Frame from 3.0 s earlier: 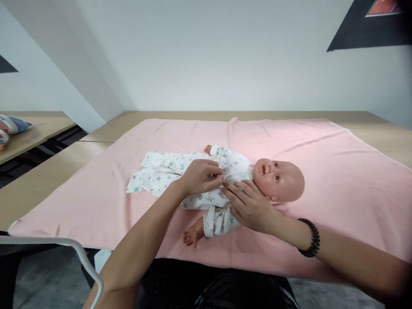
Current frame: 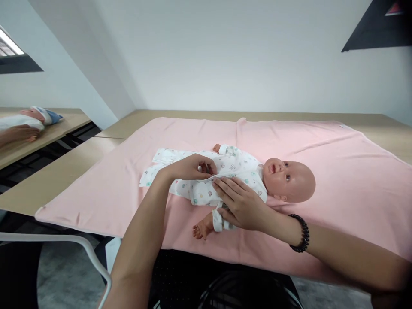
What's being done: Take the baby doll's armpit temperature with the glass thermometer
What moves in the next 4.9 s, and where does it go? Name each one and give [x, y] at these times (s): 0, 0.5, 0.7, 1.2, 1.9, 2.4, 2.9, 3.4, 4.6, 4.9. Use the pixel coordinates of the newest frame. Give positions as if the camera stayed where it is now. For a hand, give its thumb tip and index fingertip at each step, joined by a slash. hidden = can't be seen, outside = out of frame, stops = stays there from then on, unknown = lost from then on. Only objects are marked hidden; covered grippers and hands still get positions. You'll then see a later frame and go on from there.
glass thermometer: [209, 176] [209, 174] [210, 174] [211, 175] [211, 174] [211, 176] [203, 173] [203, 172] [212, 168] [227, 172]
left hand: [212, 177]/[215, 177] [214, 175]/[214, 177] [216, 178]/[214, 178] [213, 181]/[213, 180] [211, 181]/[213, 181] [211, 183]/[209, 181] [207, 181]/[206, 182] [207, 181]/[200, 180] [220, 178]/[219, 175] [234, 177]/[234, 174]
right hand: [218, 210]/[213, 185] [218, 208]/[213, 184] [218, 207]/[213, 181] [218, 207]/[214, 181] [219, 207]/[215, 181] [219, 207]/[215, 181] [223, 209]/[215, 193] [222, 211]/[221, 208] [224, 211]/[216, 196] [224, 208]/[220, 192]

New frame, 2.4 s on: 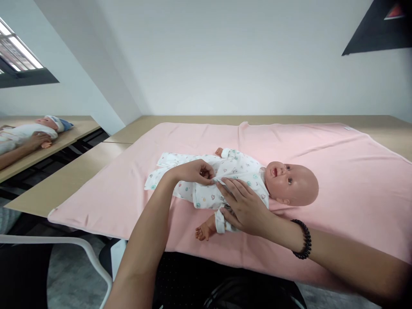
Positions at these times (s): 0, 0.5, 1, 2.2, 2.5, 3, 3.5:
glass thermometer: [213, 179] [206, 176] [205, 175] [214, 170] [229, 175] [228, 176] [224, 172]
left hand: [213, 185]/[212, 184] [209, 184]/[208, 184] [209, 184]/[203, 182] [222, 181]/[221, 178] [236, 180]/[236, 177] [236, 179]/[232, 176] [235, 177]/[232, 177]
right hand: [221, 209]/[217, 184] [225, 212]/[217, 195] [224, 213]/[223, 210] [227, 214]/[219, 199] stops

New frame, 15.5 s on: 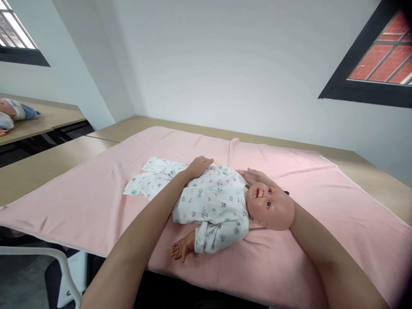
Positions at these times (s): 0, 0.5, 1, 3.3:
right hand: [247, 168]/[233, 169] [254, 175]/[241, 177] unknown

